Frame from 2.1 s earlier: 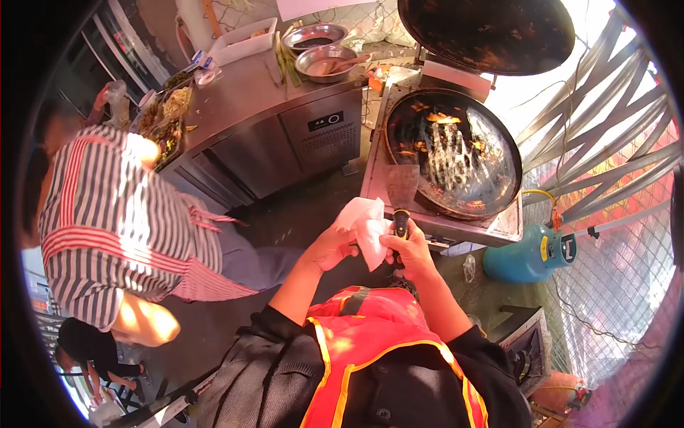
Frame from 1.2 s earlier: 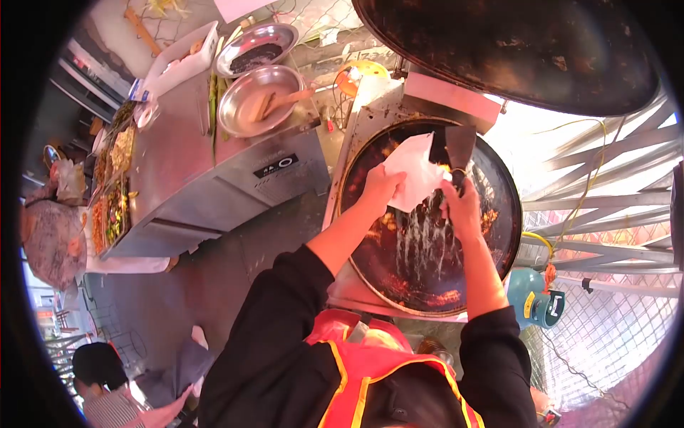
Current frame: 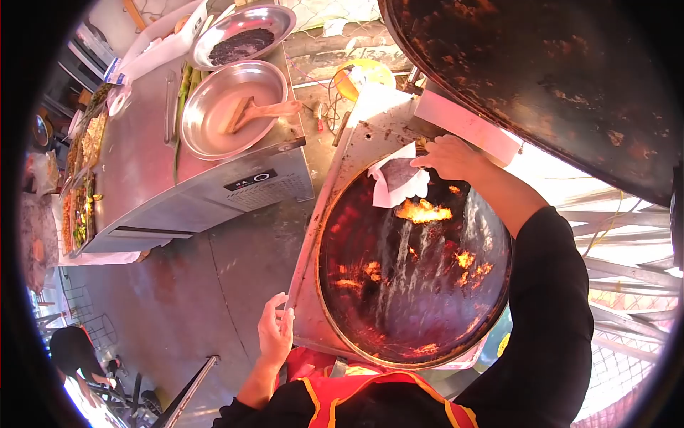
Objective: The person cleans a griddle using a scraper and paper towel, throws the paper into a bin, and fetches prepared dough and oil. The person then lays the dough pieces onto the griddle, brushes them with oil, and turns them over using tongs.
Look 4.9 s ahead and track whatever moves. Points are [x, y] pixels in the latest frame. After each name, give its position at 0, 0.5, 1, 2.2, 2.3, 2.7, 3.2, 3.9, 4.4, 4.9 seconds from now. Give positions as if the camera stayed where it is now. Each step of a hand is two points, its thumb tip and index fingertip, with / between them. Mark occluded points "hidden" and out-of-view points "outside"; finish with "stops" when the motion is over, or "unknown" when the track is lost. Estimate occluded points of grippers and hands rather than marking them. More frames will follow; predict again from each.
metal scraper with black handle: [406, 170] [449, 170] [468, 177] [475, 177] [474, 179] [478, 188] [488, 187] [490, 188] [496, 203] [490, 222]
white paper towel: [397, 178] [440, 175] [461, 184] [464, 185] [464, 186] [466, 191] [469, 191] [470, 189] [472, 192] [476, 192]
left hand: [290, 311]/[283, 296] [304, 311]/[299, 297] [305, 319]/[302, 306] [317, 316]/[315, 304] [315, 316]/[313, 304] [305, 321]/[305, 308] [296, 324]/[295, 311] [304, 322]/[305, 308] [359, 289]/[361, 272] [469, 190]/[467, 187]
right hand: [437, 165]/[417, 164] [473, 177]/[459, 170] [484, 189]/[475, 183] [495, 186]/[484, 181] [494, 188]/[484, 183] [487, 202]/[481, 198] [501, 197]/[493, 195] [491, 213]/[487, 213] [506, 216]/[499, 214] [501, 234]/[494, 230]

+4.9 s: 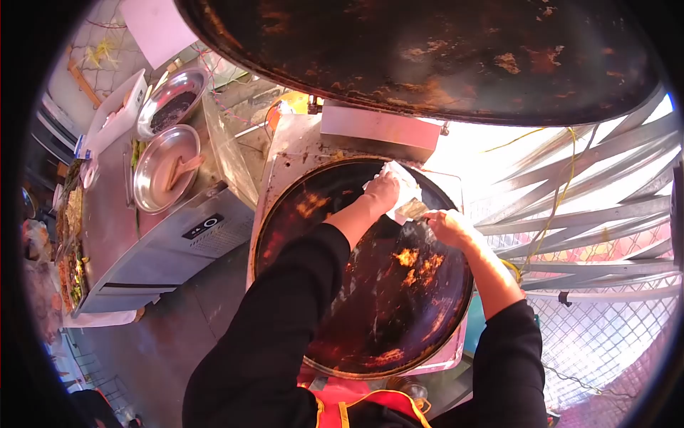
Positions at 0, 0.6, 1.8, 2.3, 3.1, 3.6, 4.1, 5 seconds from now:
metal scraper with black handle: [417, 212] [400, 194] [385, 197] [370, 182] [429, 199] [449, 208] [457, 216] [429, 220]
white paper towel: [400, 187] [391, 174] [362, 194] [355, 182] [414, 202] [416, 204] [424, 205] [376, 191]
left hand: [391, 187]/[390, 184] [386, 181]/[393, 176] [293, 249]/[292, 233] [253, 324]/[252, 313] [255, 329]/[255, 318] [349, 266]/[351, 252] [438, 209]/[442, 203] [371, 189]/[370, 184]
right hand: [431, 221]/[426, 219] [407, 210]/[403, 199] [407, 201]/[404, 194] [391, 184]/[384, 177] [424, 206]/[426, 203] [459, 213]/[461, 207] [472, 219]/[472, 214] [448, 234]/[445, 223]

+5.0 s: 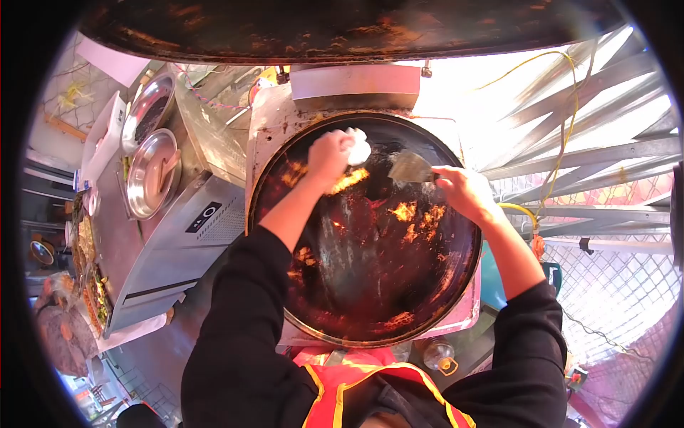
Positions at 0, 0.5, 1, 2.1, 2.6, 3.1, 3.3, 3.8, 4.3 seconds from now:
metal scraper with black handle: [417, 169] [475, 209] [464, 190] [455, 208] [467, 194] [462, 197] [461, 199] [450, 213] [461, 219]
white paper towel: [356, 147] [366, 148] [429, 170] [441, 187] [450, 180] [448, 181] [447, 182] [444, 189] [446, 184]
left hand: [349, 145]/[348, 140] [371, 152]/[375, 150] [430, 170]/[430, 168] [303, 316]/[302, 303] [264, 336]/[261, 322] unknown
right hand: [440, 181]/[436, 170] [493, 230]/[492, 218] [483, 209]/[482, 197] [472, 224]/[472, 210] [475, 216]/[479, 199] unknown

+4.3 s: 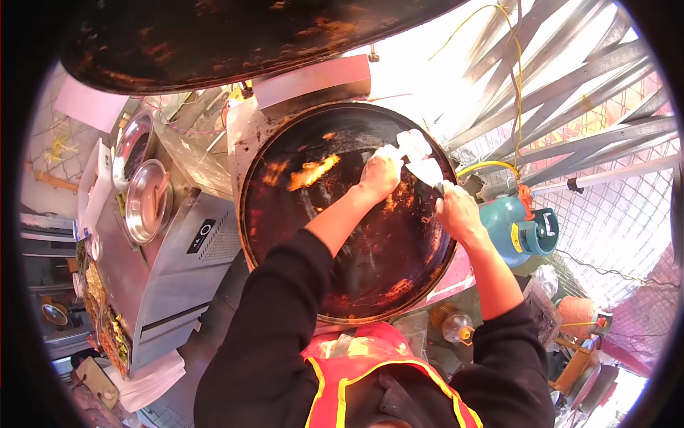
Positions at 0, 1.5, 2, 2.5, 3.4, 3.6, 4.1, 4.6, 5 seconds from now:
metal scraper with black handle: [430, 175] [235, 311] outside [191, 419] outside outside outside outside outside
white paper towel: [408, 148] [210, 285] [200, 424] outside outside outside outside hidden hidden
left hand: [398, 165]/[401, 157] [212, 297]/[210, 297] outside outside outside outside outside outside outside
right hand: [440, 199]/[442, 190] [265, 319]/[241, 308] [220, 423]/[206, 426] [190, 413]/[184, 414] outside outside outside outside outside

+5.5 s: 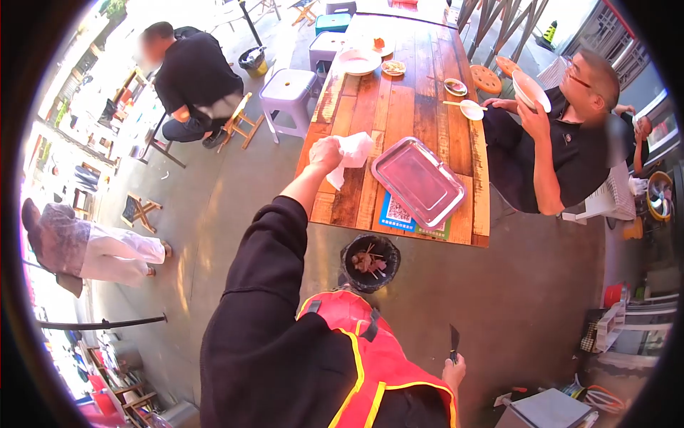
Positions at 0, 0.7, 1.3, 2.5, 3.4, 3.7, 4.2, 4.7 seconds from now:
metal scraper with black handle: [454, 343] [415, 254] [366, 156] [366, 157] [378, 158] [395, 158] [467, 285] [479, 363]
white paper towel: hidden hidden hidden hidden [320, 123] [376, 161] [424, 274] [446, 354]
soft plastic tissue pack: [351, 153] [350, 167] [346, 161] [349, 162] [340, 162] [333, 150] [352, 177] [379, 280]
left hand: [341, 152]/[338, 150] [341, 158]/[341, 158] [344, 172]/[344, 170] [349, 173]/[347, 171] [311, 124]/[313, 123] [354, 174]/[359, 176] [341, 169]/[343, 168] [398, 295]/[403, 280]
right hand: [450, 361]/[458, 355] [399, 262]/[407, 260] [353, 176]/[365, 169] [353, 180]/[364, 173] [361, 169]/[367, 169] [358, 172]/[373, 176] [427, 280]/[437, 280] [448, 359]/[455, 357]

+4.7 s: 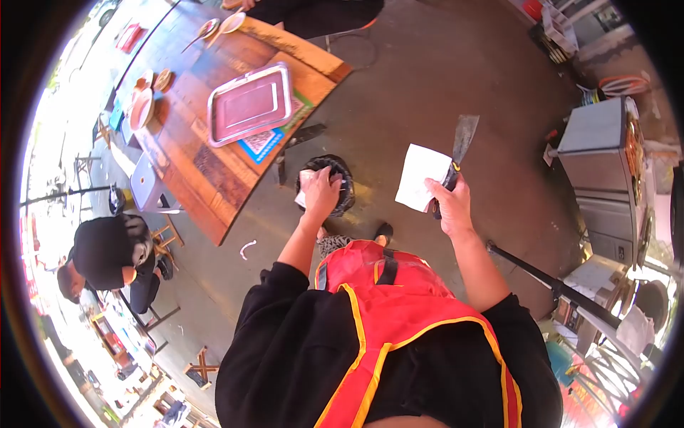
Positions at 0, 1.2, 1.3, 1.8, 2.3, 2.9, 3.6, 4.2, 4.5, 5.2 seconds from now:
metal scraper with black handle: [461, 150] [622, 198] [626, 209] [629, 262] [633, 297] [636, 290] [642, 282] [644, 275] [643, 276] [633, 300]
white paper towel: [422, 178] [612, 184] [618, 196] [626, 248] [632, 280] [632, 289] [636, 280] [639, 273] [638, 275] [630, 294]
left hand: [339, 185]/[329, 171] [612, 181]/[608, 187] [619, 196]/[615, 200] [627, 249]/[624, 251] [633, 279]/[631, 281] [633, 289]/[631, 290] [638, 277]/[636, 280] [639, 272]/[637, 273] [639, 273]/[636, 274] [631, 291]/[629, 293]
right hand: [428, 179]/[436, 170] [613, 187]/[613, 191] [620, 201]/[620, 205] [628, 253]/[626, 255] [633, 288]/[631, 290] [633, 290]/[632, 292] [638, 282]/[637, 284] [640, 274]/[640, 277] [639, 275]/[639, 278] [631, 296]/[630, 298]

